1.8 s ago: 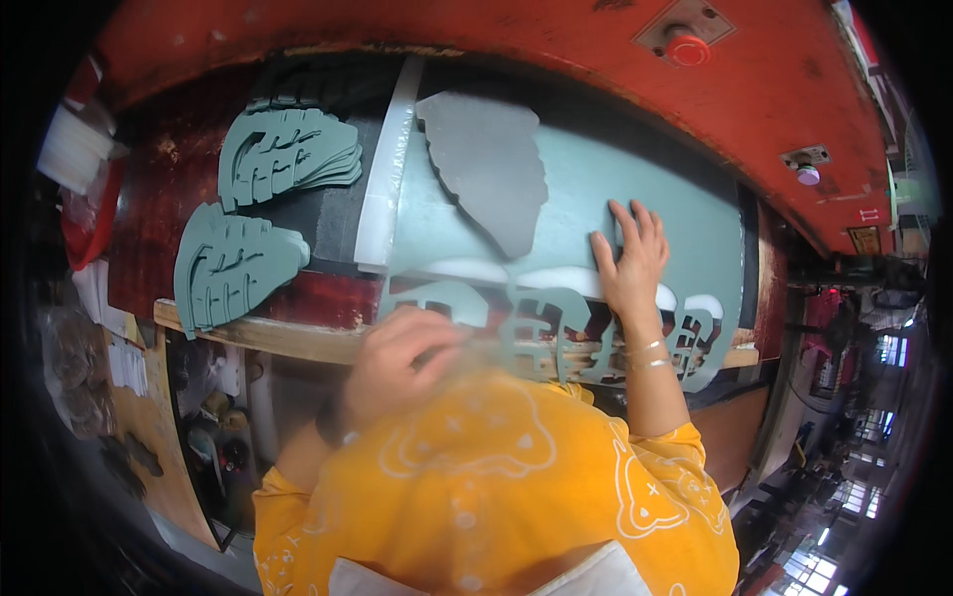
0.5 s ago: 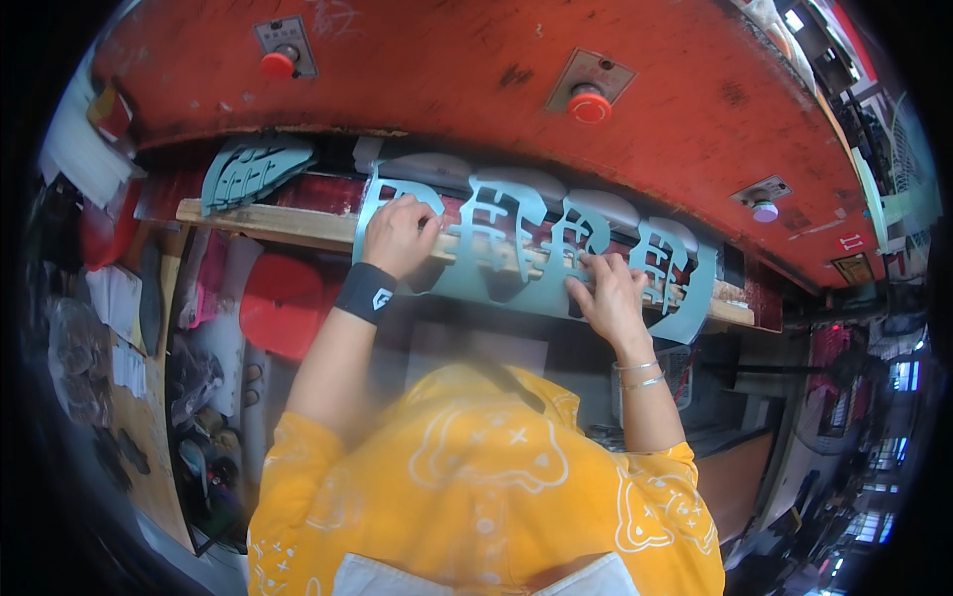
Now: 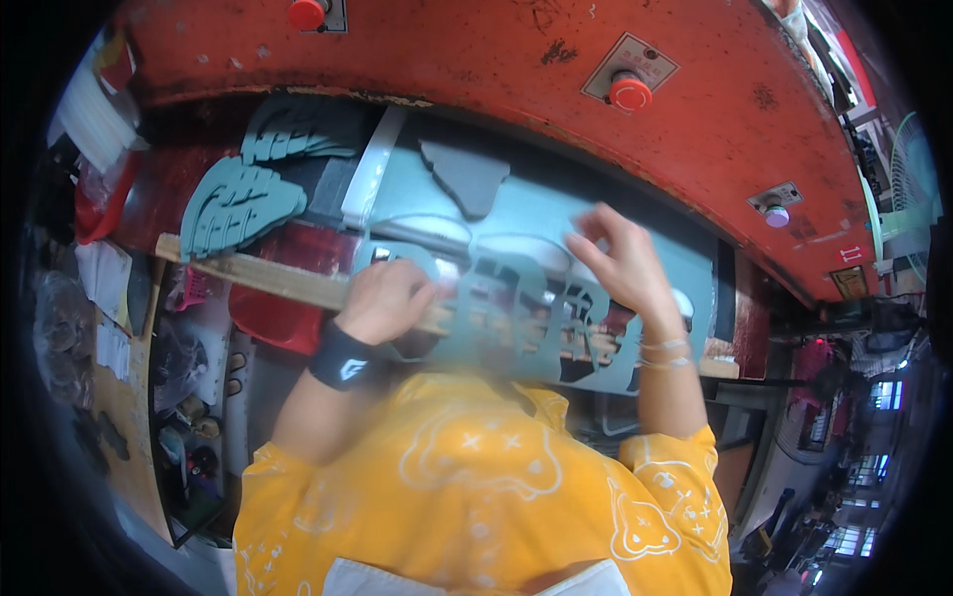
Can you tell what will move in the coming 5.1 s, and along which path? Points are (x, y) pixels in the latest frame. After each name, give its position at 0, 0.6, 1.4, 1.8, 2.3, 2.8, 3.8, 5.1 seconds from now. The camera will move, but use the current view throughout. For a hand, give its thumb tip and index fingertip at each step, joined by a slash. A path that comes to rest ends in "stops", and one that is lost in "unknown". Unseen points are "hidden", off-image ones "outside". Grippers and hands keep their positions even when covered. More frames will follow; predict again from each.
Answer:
grey metal cutting die: (468, 173) (471, 229) (526, 267) (526, 267) (526, 267) (526, 267) (621, 278) hidden
large green sheet with cut-outs: (536, 246) (553, 295) (553, 295) (550, 365) (535, 369) (538, 371) (553, 301) (539, 377)
sliding press tray with wooden front rail: (439, 291) (429, 404) (429, 404) (484, 430) (483, 420) (487, 420) (489, 410) (513, 428)
left hand: (435, 282)/(425, 289) (422, 295)/(383, 232) (423, 310)/(418, 281) (480, 418)/(476, 413) (484, 406)/(469, 406) (481, 408)/(463, 412) (518, 294)/(491, 236) (526, 404)/(518, 392)
right hand: (565, 247)/(579, 225) (469, 319)/(482, 250) (590, 287)/(615, 250) (804, 278)/(828, 297) (568, 429)/(573, 411) (562, 443)/(567, 428) (628, 322)/(634, 267) (641, 410)/(660, 386)

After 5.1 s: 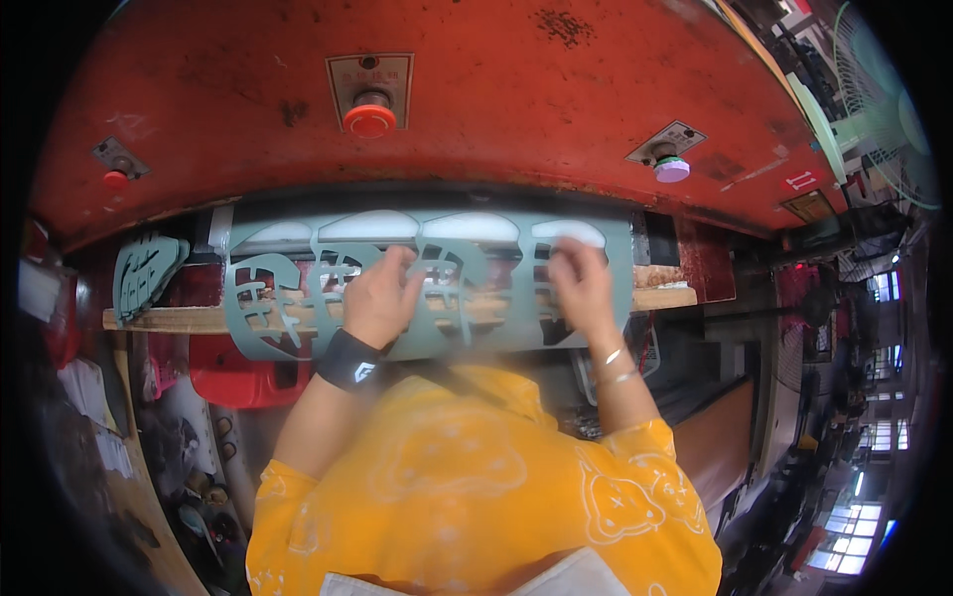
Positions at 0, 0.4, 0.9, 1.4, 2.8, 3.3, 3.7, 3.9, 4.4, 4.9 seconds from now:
grey metal cutting die: hidden hidden (481, 168) (481, 127) (560, 153) (567, 183) (567, 183) (567, 183) (567, 183) (558, 227)
large green sheet with cut-outs: (424, 246) (430, 250) (429, 218) (448, 176) (448, 176) (446, 231) (484, 223) (487, 220) (510, 254) (496, 299)
sliding press tray with wooden front rail: (402, 295) (418, 295) (408, 289) (427, 275) (427, 275) (450, 294) (503, 265) (502, 265) (525, 315) (522, 418)
left hand: (419, 278)/(408, 267) (416, 280)/(406, 265) (419, 292)/(410, 278) (470, 176)/(440, 120) (473, 212)/(479, 200) (389, 286)/(392, 275) (382, 234)/(374, 237) (404, 243)/(379, 257) (419, 281)/(399, 278) (439, 254)/(437, 244)
right hand: (556, 265)/(568, 234) (515, 310)/(529, 266) (556, 258)/(558, 233) (464, 181)/(483, 132) (557, 185)/(568, 154) (644, 67)/(697, 74) (626, 207)/(638, 205) (599, 250)/(603, 248) (594, 277)/(602, 272) (523, 291)/(560, 249)

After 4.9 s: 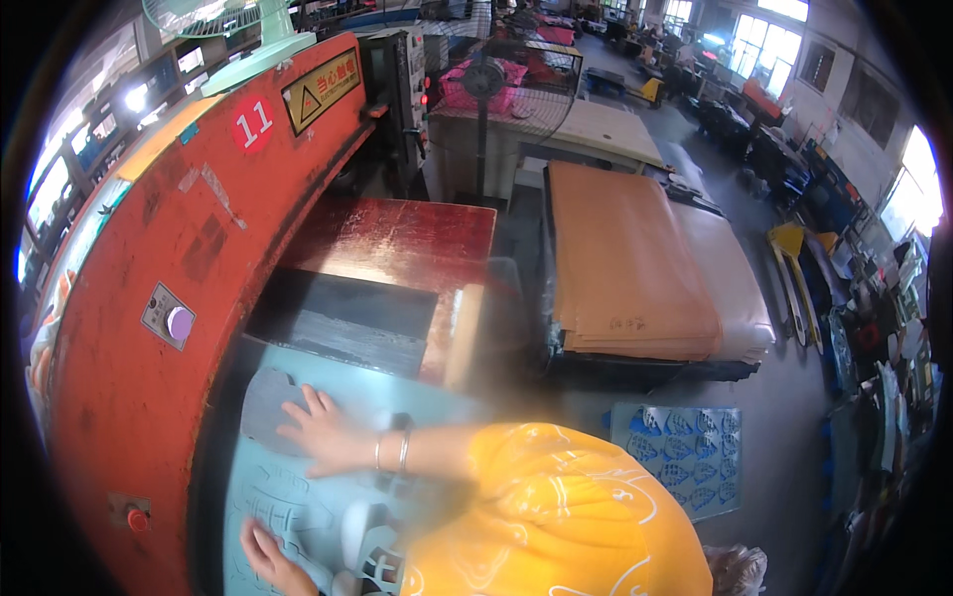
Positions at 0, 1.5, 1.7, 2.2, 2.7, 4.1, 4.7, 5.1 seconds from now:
grey metal cutting die: (274, 410) (370, 318) stops
large green sheet with cut-outs: (313, 492) (331, 469) (338, 466) (317, 461) (323, 492) (305, 512) (298, 524) (302, 543)
bunch of green cut-out shoe pieces: hidden hidden hidden hidden hidden (280, 431) (322, 537) (278, 516)
left hand: (263, 526)/(262, 519) (335, 563)/(319, 562) (321, 571)/(306, 569) (370, 517)/(352, 475) (363, 491)/(350, 471) (217, 429)/(229, 407) (393, 563)/(373, 523) (249, 508)/(268, 487)
right hand: (314, 465)/(284, 423) (403, 403)/(379, 378) (441, 411)/(415, 406) (362, 443)/(345, 430) (385, 420)/(375, 420) (368, 421)/(386, 418) (381, 420)/(397, 418) (335, 491)/(320, 462)

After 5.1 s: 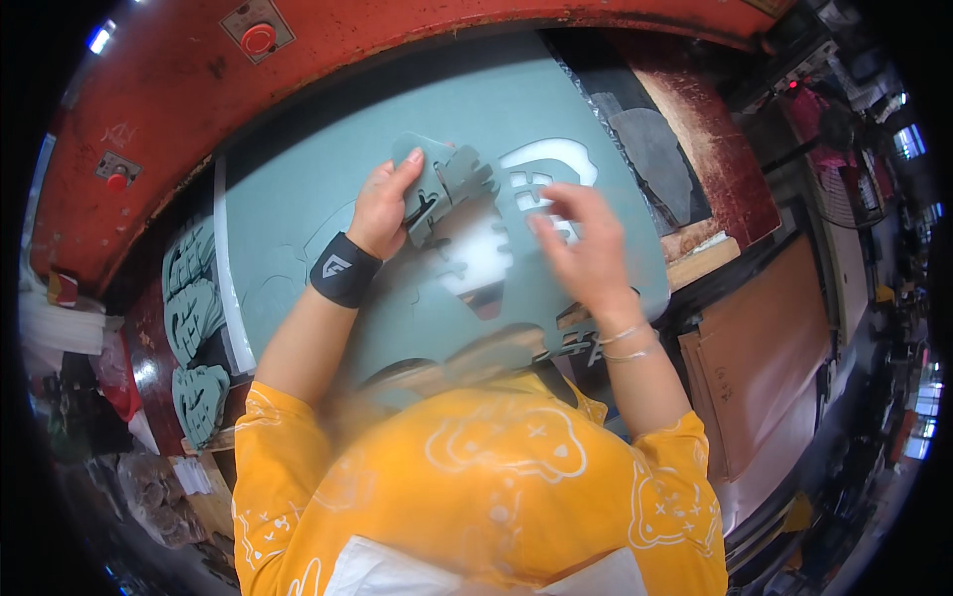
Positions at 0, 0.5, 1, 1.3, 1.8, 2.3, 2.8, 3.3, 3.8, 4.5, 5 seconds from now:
bunch of green cut-out shoe pieces: (442, 186) (361, 106) (368, 282) (370, 275) (367, 276) (363, 266) (314, 218) (330, 224) (332, 223) (279, 283) (261, 282)
left hand: (431, 155)/(462, 160) (298, 56)/(331, 41) (391, 336)/(421, 303) (392, 330)/(429, 292) (389, 334)/(423, 288) (398, 320)/(416, 292) (273, 192)/(309, 176) (313, 221)/(340, 218) (286, 197)/(319, 199) (302, 332)/(317, 298) (238, 275)/(259, 265)
right hand: (528, 223)/(547, 193) (512, 239)/(510, 230) (515, 233)/(514, 228) (514, 232)/(513, 226) (441, 402)/(424, 382) (467, 357)/(430, 334) (404, 383)/(395, 365) (342, 236)/(370, 222) (340, 265)/(358, 259) (368, 294)/(383, 288) (341, 287)/(353, 273)

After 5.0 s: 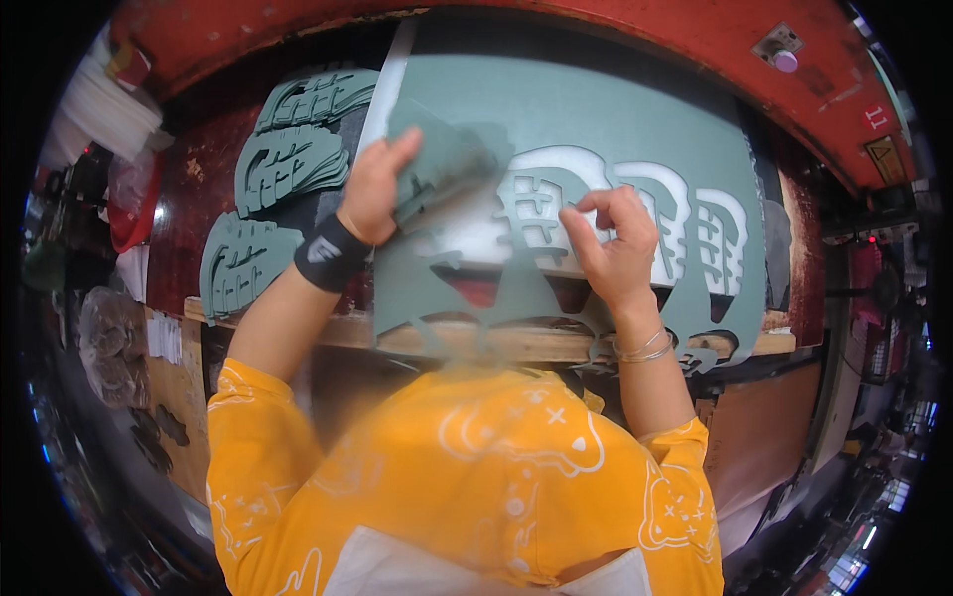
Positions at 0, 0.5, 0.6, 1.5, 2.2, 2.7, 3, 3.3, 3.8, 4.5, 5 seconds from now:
grey metal cutting die: (777, 253) (777, 253) (777, 253) (777, 253) (777, 253) (777, 253) (777, 253) (777, 253) (777, 253) (776, 228) (559, 136)
large green sheet with cut-outs: (573, 201) (573, 201) (573, 201) (573, 201) (573, 201) (573, 201) (573, 201) (576, 203) (574, 207) (575, 215) (534, 177)
bunch of green cut-out shoe pieces: (439, 164) (447, 136) (455, 130) (391, 87) (154, 151) (205, 195) stops
left hand: (421, 141)/(448, 145) (435, 126)/(458, 128) (449, 119)/(461, 123) (327, 32)/(365, 39) (141, 110)/(149, 122) (252, 188)/(240, 174) (373, 293)/(351, 240) (388, 168)/(367, 136) (381, 236)/(363, 206) (399, 241)/(383, 207) (419, 235)/(409, 195)
right hand: (551, 218)/(572, 212) (455, 164)/(492, 159) (463, 162)/(496, 158) (443, 249)/(446, 230) (522, 254)/(526, 233) (681, 245)/(685, 230) (761, 310)/(773, 290) (761, 249)/(767, 232) (757, 322)/(762, 306) (767, 257)/(778, 230) (572, 207)/(583, 139)

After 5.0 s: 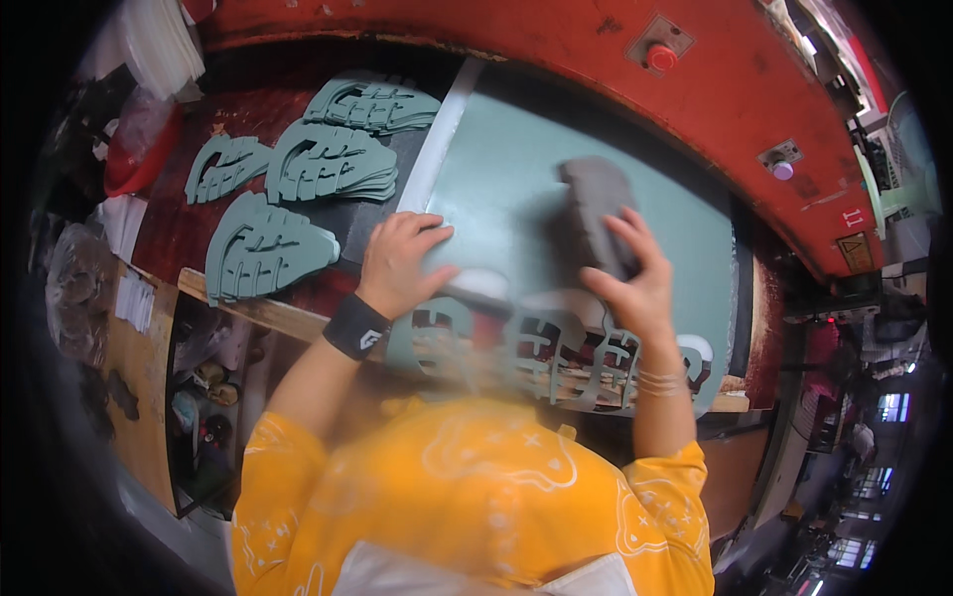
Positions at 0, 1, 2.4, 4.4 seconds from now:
grey metal cutting die: (603, 219) (510, 182) stops
large green sheet with cut-outs: (566, 246) (566, 246) (575, 316) (550, 422)
sliding press tray with wooden front rail: (454, 328) (454, 328) (482, 273) (463, 399)
left hand: (448, 271)/(448, 232) (452, 297)/(454, 269) (493, 295)/(480, 299) (484, 459)/(480, 455)
right hand: (594, 276)/(612, 221) (630, 210)/(653, 181) (594, 367)/(613, 332) (792, 368)/(815, 376)

